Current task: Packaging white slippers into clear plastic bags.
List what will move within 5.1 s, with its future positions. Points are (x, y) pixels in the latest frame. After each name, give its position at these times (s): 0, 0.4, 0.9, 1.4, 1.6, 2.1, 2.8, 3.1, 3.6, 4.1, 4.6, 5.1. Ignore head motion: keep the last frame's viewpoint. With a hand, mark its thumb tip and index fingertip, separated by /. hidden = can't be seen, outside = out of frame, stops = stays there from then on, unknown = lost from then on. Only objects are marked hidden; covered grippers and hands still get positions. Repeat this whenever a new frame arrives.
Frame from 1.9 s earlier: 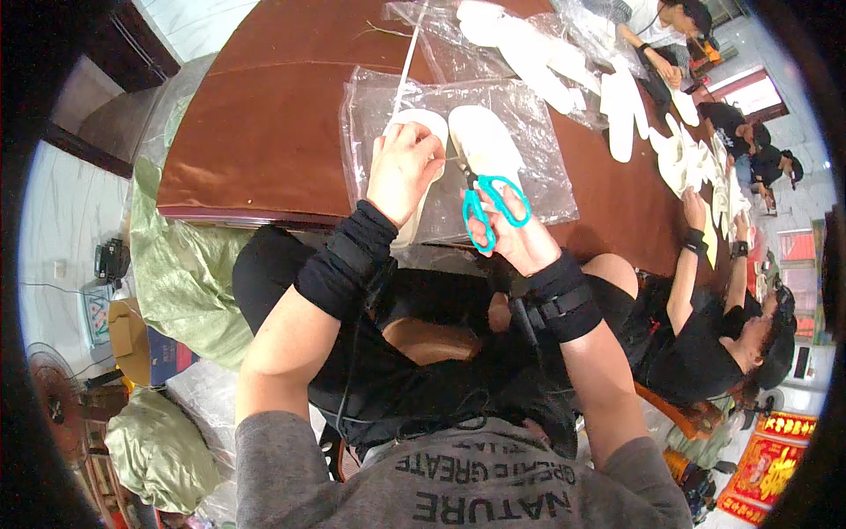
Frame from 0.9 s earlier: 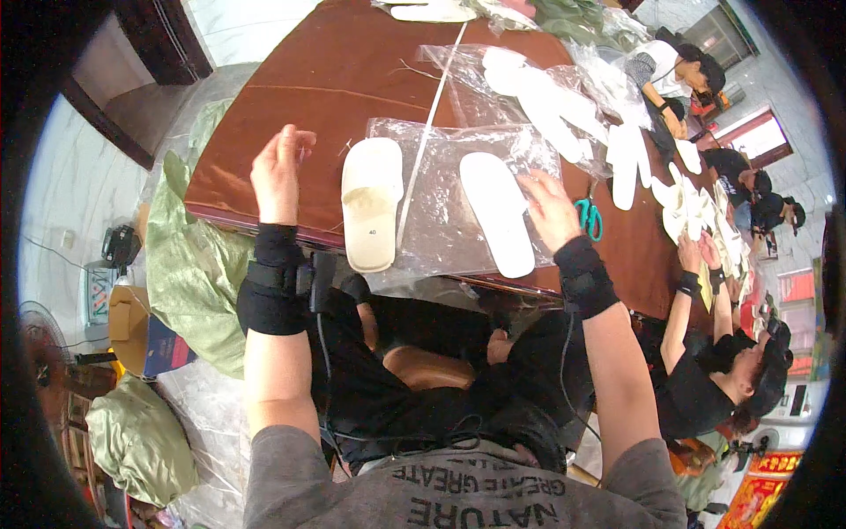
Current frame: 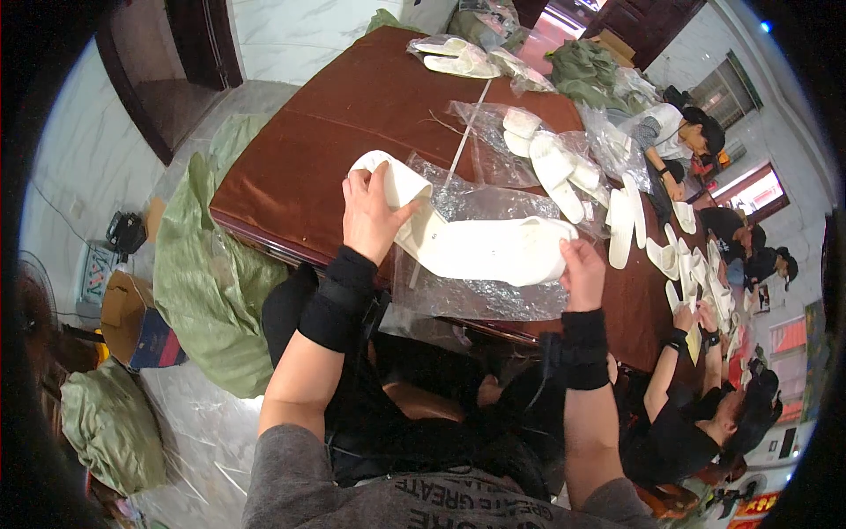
white slipper: (399, 205) (440, 197) (506, 194) (667, 240) (655, 261) stops
white slipper: (500, 251) (483, 252) (522, 243) (651, 262) (643, 261) stops
white slipper: (558, 183) (558, 183) (558, 183) (558, 183) (558, 183) (558, 183) (558, 183) (558, 183) (550, 169) (582, 181) (544, 230) (492, 241)
white slipper: (586, 176) (586, 176) (586, 176) (586, 176) (586, 176) (586, 176) (586, 176) (586, 176) (584, 174) (575, 195) (562, 223) (537, 216)
clear plastic bag: (482, 251) (482, 251) (482, 251) (482, 251) (578, 275) (509, 244) (485, 246) (476, 247) stops
clear plastic bag: (568, 176) (568, 176) (568, 176) (568, 176) (568, 176) (568, 176) (568, 176) (568, 176) (571, 173) (592, 175) (542, 215) (492, 212)
left hand: (413, 207)/(386, 166) (444, 233)/(431, 181) (439, 238)/(434, 187) (443, 243)/(432, 206) (471, 270)/(462, 228) (387, 258)/(394, 242) unknown
right hand: (558, 243)/(558, 250) (521, 265)/(514, 273) (549, 267)/(536, 262) (652, 282)/(648, 278) (538, 277)/(542, 258) (495, 261)/(502, 235) (560, 205)/(562, 198) (535, 171)/(533, 150) (548, 165)/(547, 167) (605, 172)/(606, 166) (582, 151)/(584, 138) (505, 250)/(513, 220)

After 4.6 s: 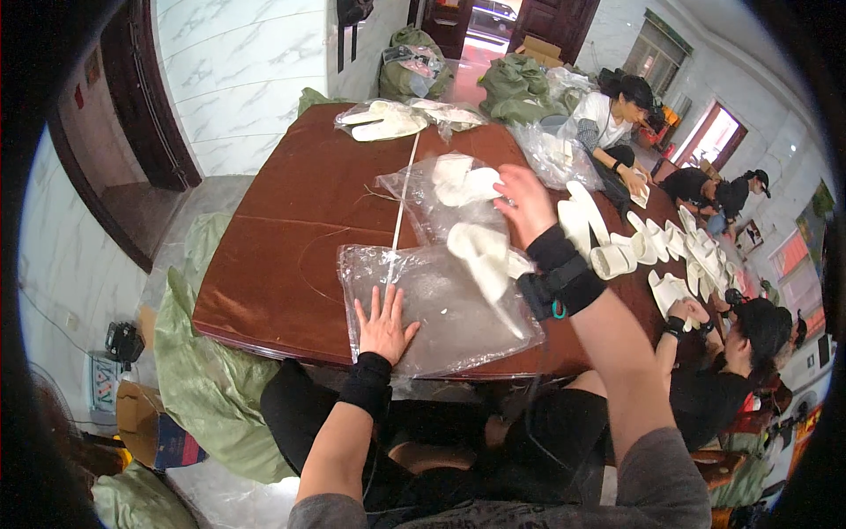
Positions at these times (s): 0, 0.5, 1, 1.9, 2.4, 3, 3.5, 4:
white slipper: (486, 275) (450, 296) (455, 296) (445, 292) (431, 304) (453, 299) stops
white slipper: (508, 259) (488, 257) (490, 259) (479, 254) (473, 263) (486, 260) stops
clear plastic bag: (486, 258) (445, 267) (457, 262) (450, 259) (432, 276) (442, 268) stops
left hand: (418, 324)/(401, 292) (339, 298)/(341, 288) (363, 519)/(366, 518) (381, 520)/(381, 511) (357, 504)/(359, 493) (357, 489)/(357, 476) (366, 488)/(364, 475) (327, 526)/(325, 523)
right hand: (503, 186)/(503, 172) (465, 298)/(463, 269) (470, 294)/(472, 263) (463, 290)/(463, 260) (453, 309)/(451, 278) (457, 303)/(463, 273) stops

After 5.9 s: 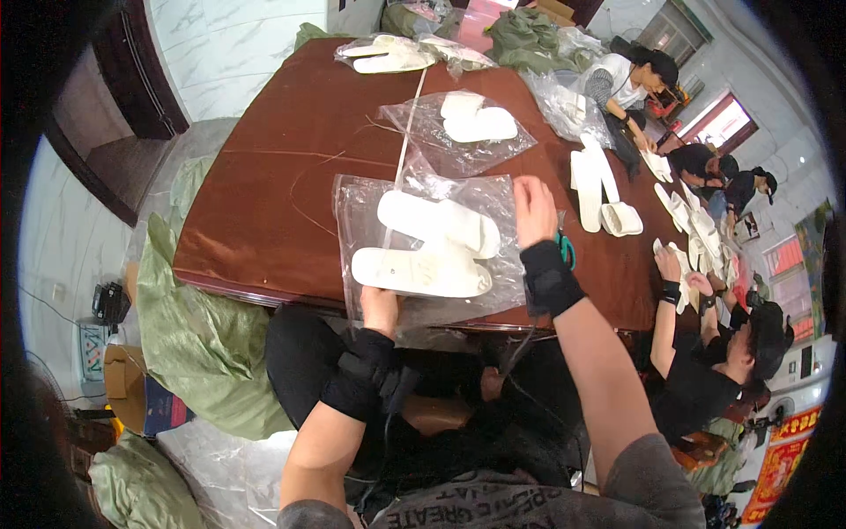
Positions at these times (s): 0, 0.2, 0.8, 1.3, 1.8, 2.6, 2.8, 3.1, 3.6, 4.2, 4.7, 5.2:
white slipper: (420, 272) (416, 274) (421, 271) (324, 245) (273, 224) (296, 221) (296, 221) (296, 221) (296, 221) (296, 221) (296, 221) (289, 216)
white slipper: (439, 222) (439, 224) (442, 222) (319, 194) (249, 221) (249, 218) (249, 218) (249, 218) (249, 218) (249, 218) (249, 218) (240, 220)
clear plastic bag: (436, 242) (437, 245) (430, 247) (427, 251) (421, 247) (422, 248) (413, 241) (423, 246) (434, 253) (431, 241) stops
left hand: (392, 277)/(389, 265) (381, 280)/(382, 263) (413, 255)/(427, 236) (296, 220)/(310, 205) (255, 217)/(247, 196) (331, 212)/(324, 188) (303, 219)/(299, 195) (336, 171)/(332, 152) (465, 162)/(461, 160) (432, 278)/(429, 239) (399, 263)/(392, 239) (280, 209)/(268, 201)
right hand: (506, 190)/(508, 186) (501, 229)/(508, 209) (485, 230)/(490, 210) (480, 237)/(489, 211) (511, 214)/(512, 197) (514, 272)/(514, 267) (535, 267)/(532, 266) (527, 281)/(527, 269) (523, 292)/(527, 280) (487, 249)/(497, 217) stops

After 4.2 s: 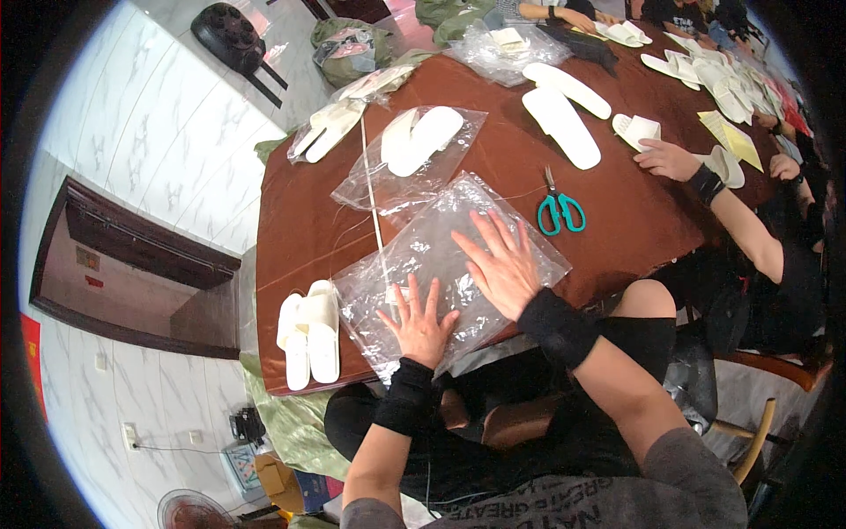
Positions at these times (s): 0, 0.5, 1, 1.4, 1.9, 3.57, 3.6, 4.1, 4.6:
white slipper: (322, 331) (322, 331) (331, 313) (376, 292) (458, 268) (458, 268) (458, 268) (454, 266) (446, 293)
white slipper: (293, 340) (293, 340) (297, 335) (308, 309) (399, 299) (364, 339) (364, 339) (364, 339) (376, 311)
left hand: (456, 313)/(434, 282) (425, 312)/(410, 294) (323, 310)/(314, 307) (341, 307)/(338, 293) (435, 308)/(434, 298) (295, 384)/(302, 370) (285, 398)/(291, 383) (417, 370)/(400, 358) (430, 343)/(402, 336)
right hand: (479, 270)/(468, 236) (498, 256)/(493, 223) (501, 254)/(496, 223) (497, 257)/(492, 225) (573, 209)/(579, 192) (560, 214)/(559, 193) (562, 219)/(561, 200) (436, 237)/(429, 223) (469, 232)/(484, 242)

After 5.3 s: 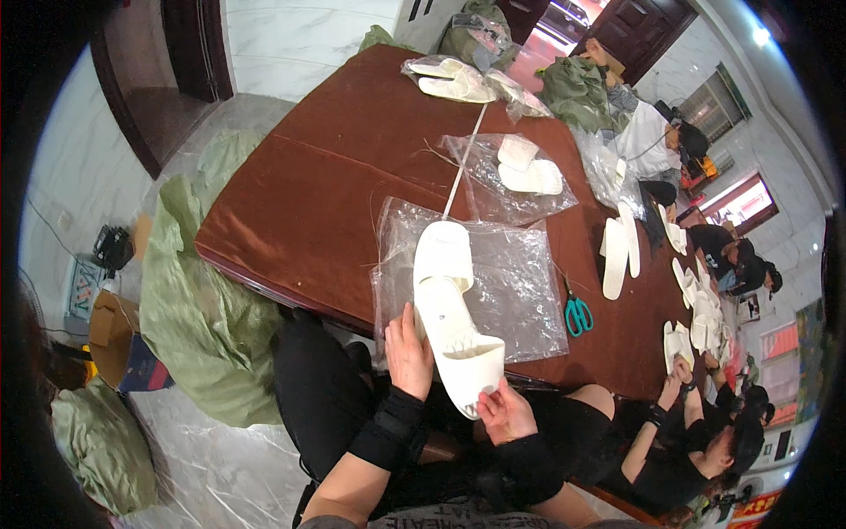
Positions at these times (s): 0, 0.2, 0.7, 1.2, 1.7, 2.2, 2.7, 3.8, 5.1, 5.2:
white slipper: (459, 346) (470, 346) (447, 306) (632, 308) (657, 287) stops
white slipper: (442, 271) (440, 271) (436, 256) (613, 270) (655, 273) stops
white slipper: (531, 177) (531, 177) (531, 177) (531, 177) (531, 177) (534, 176) (645, 308) (486, 321) stops
white slipper: (518, 152) (518, 152) (518, 152) (518, 152) (518, 152) (514, 153) (636, 282) (477, 273) (480, 265) (480, 266)
clear plastic bag: (509, 179) (509, 179) (509, 179) (509, 179) (509, 179) (521, 167) (646, 266) (470, 287) stops
left hand: (426, 335)/(406, 305) (428, 336)/(406, 306) (424, 339)/(415, 311) (441, 318)/(443, 299) (440, 315)/(437, 287) (439, 317)/(435, 287) (443, 313)/(441, 284) (426, 310)/(429, 285) (466, 311)/(469, 287) (471, 308)/(472, 289)
right hand: (503, 380)/(491, 380) (509, 376)/(497, 378) (483, 329)/(476, 329) (666, 324)/(661, 324) (524, 214)/(525, 199) (572, 172)/(571, 173) (689, 174)/(684, 173) (533, 283)/(529, 262) (516, 290)/(523, 265) (516, 290)/(524, 266)

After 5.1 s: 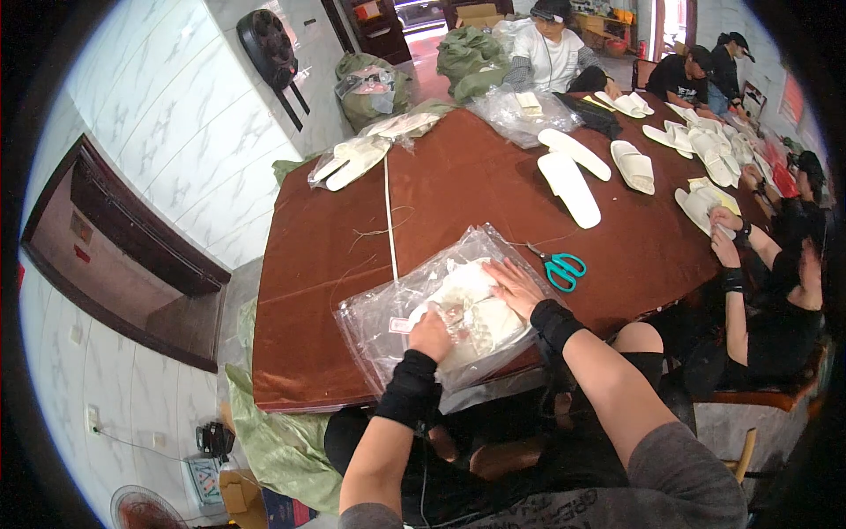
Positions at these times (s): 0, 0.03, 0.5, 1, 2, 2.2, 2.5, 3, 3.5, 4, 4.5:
teal-handled scissors: (560, 268) (560, 268) (560, 268) (560, 268) (560, 268) (560, 268) (560, 268) (560, 268) (555, 263) (575, 257) (488, 289)
white slipper: (481, 331) (481, 331) (485, 328) (359, 362) (445, 343) (449, 340) (438, 340) (417, 365) stops
white slipper: (453, 291) (453, 292) (445, 293) (330, 330) (415, 314) (421, 314) (417, 311) (412, 310) (412, 314) stops
left hand: (463, 335)/(455, 315) (464, 330)/(458, 314) (464, 320)/(464, 296) (324, 342)/(333, 333) (428, 339)/(422, 320) (434, 339)/(428, 319) (435, 336)/(427, 314) (414, 340)/(413, 320) (417, 343)/(417, 330) (434, 349)/(435, 342) (431, 313)/(430, 312)
right hand: (491, 290)/(484, 265) (492, 290)/(485, 265) (486, 290)/(480, 263) (482, 297)/(480, 268) (478, 234)/(482, 221) (486, 229)/(491, 218) (484, 285)/(470, 273) (460, 319)/(438, 300) (565, 263)/(557, 246) (579, 255)/(576, 242) (491, 288)/(490, 282)

